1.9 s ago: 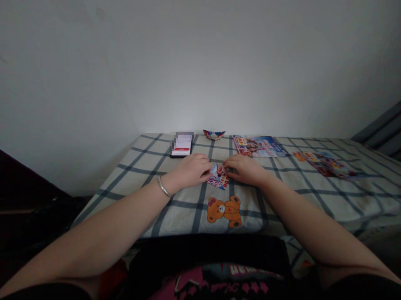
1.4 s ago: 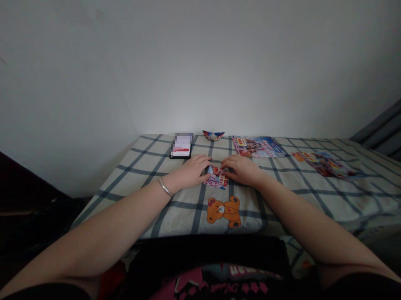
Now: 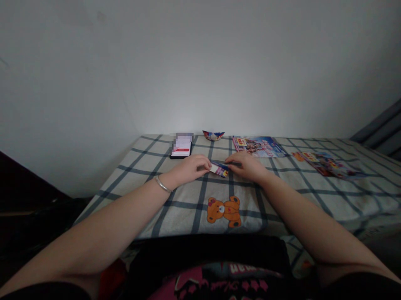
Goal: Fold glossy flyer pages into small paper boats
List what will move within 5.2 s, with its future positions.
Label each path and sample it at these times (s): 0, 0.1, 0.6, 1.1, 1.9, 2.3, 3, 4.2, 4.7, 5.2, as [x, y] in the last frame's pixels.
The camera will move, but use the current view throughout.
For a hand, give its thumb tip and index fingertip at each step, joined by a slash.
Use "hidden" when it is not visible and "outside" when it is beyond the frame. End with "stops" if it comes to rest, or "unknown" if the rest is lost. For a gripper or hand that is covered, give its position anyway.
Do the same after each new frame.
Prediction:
left hand: [209, 171]/[208, 173] [208, 172]/[208, 174] [208, 171]/[212, 169] [211, 178]/[213, 167] [210, 175]/[213, 171] [211, 175]/[207, 173] [211, 171]/[208, 174] [210, 169]/[219, 161] [212, 169]/[220, 165] [216, 170]/[217, 165]
right hand: [229, 166]/[224, 165] [228, 168]/[223, 166] [227, 172]/[221, 168] [229, 171]/[221, 168] [225, 173]/[220, 170] [228, 173]/[225, 174] [225, 169]/[225, 172] [222, 165]/[224, 167] [223, 166]/[223, 166] [223, 173]/[219, 174]

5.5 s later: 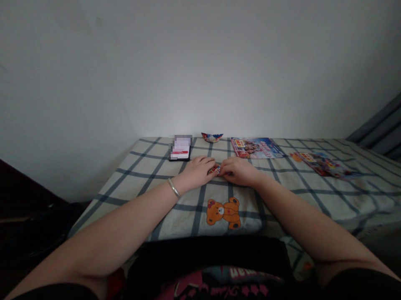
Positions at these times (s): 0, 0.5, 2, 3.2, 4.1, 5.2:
right hand: [223, 175]/[219, 178] [233, 175]/[228, 177] [223, 179]/[216, 178] [226, 174]/[222, 170] [221, 169]/[220, 170] [224, 166]/[221, 164]

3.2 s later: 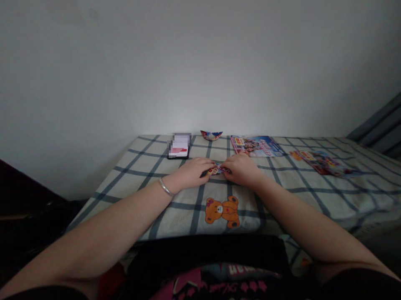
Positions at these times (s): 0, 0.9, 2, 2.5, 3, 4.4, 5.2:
left hand: [210, 174]/[218, 170] [213, 165]/[214, 161] [211, 167]/[217, 157] [211, 167]/[219, 160] [212, 171]/[222, 173] [210, 172]/[216, 174] [209, 173]/[210, 172]
right hand: [225, 172]/[221, 168] [220, 168]/[219, 168] [223, 165]/[220, 163] [227, 165]/[222, 165] [226, 168]/[222, 169] [218, 176]/[221, 170] [219, 176]/[225, 171]

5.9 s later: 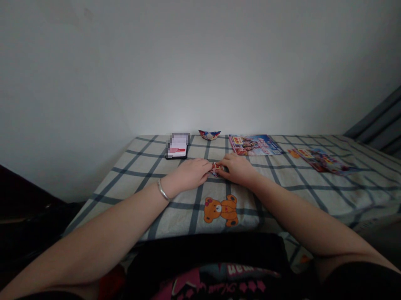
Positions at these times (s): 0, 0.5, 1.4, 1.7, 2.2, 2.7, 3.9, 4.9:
left hand: [208, 174]/[209, 173] [208, 173]/[214, 165] [212, 167]/[215, 164] [211, 165]/[213, 165] [214, 167]/[213, 168] [212, 166]/[213, 167] [209, 165]/[209, 167] [208, 165]/[210, 167]
right hand: [216, 171]/[218, 167] [216, 171]/[216, 163] [216, 170]/[216, 162] [217, 164]/[219, 165] [216, 166]/[218, 169] [217, 165]/[220, 167] [221, 162]/[225, 165] [220, 172]/[218, 167]

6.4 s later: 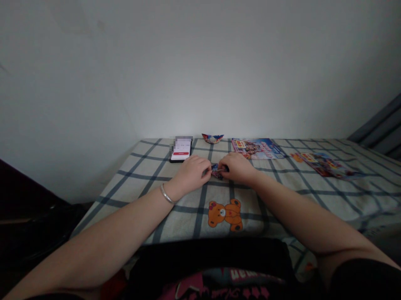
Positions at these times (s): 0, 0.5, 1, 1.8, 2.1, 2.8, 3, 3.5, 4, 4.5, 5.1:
left hand: [210, 171]/[209, 173] [212, 177]/[206, 173] [211, 176]/[210, 170] [211, 173]/[202, 174] [212, 173]/[205, 173] [212, 171]/[211, 168] [213, 171]/[213, 169] [212, 173]/[211, 171] [213, 173]/[211, 174] [209, 172]/[208, 174] [202, 170]/[201, 172]
right hand: [222, 172]/[220, 170] [223, 180]/[224, 169] [225, 179]/[226, 172] [225, 171]/[226, 171] [221, 176]/[223, 171] [220, 171]/[223, 169] [220, 171]/[222, 169] [219, 173]/[220, 171] [218, 172]/[219, 170] [224, 170]/[224, 171] [231, 169]/[229, 170]

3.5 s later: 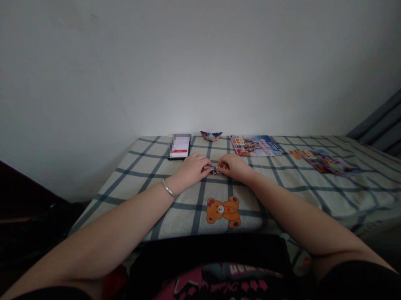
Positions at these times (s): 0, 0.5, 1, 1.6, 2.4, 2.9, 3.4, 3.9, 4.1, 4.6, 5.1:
folded colorful flyer paper: [214, 170] [215, 171] [215, 171] [214, 171] [216, 170] [218, 171] [215, 171] [216, 172] [216, 172] [215, 168] [212, 161]
left hand: [211, 170]/[209, 169] [212, 170]/[210, 171] [207, 170]/[206, 172] [201, 168]/[199, 170] [206, 167]/[202, 165] [208, 173]/[209, 171] [206, 173]/[213, 175] [209, 173]/[213, 177] [209, 174]/[212, 177] [207, 172]/[211, 173] [207, 169]/[210, 165]
right hand: [217, 170]/[219, 168] [217, 170]/[217, 167] [222, 168]/[223, 168] [229, 166]/[227, 167] [227, 165]/[225, 167] [224, 165]/[220, 168] [222, 174]/[215, 176] [222, 175]/[215, 178] [223, 173]/[217, 177] [224, 171]/[217, 174] [225, 160]/[217, 161]

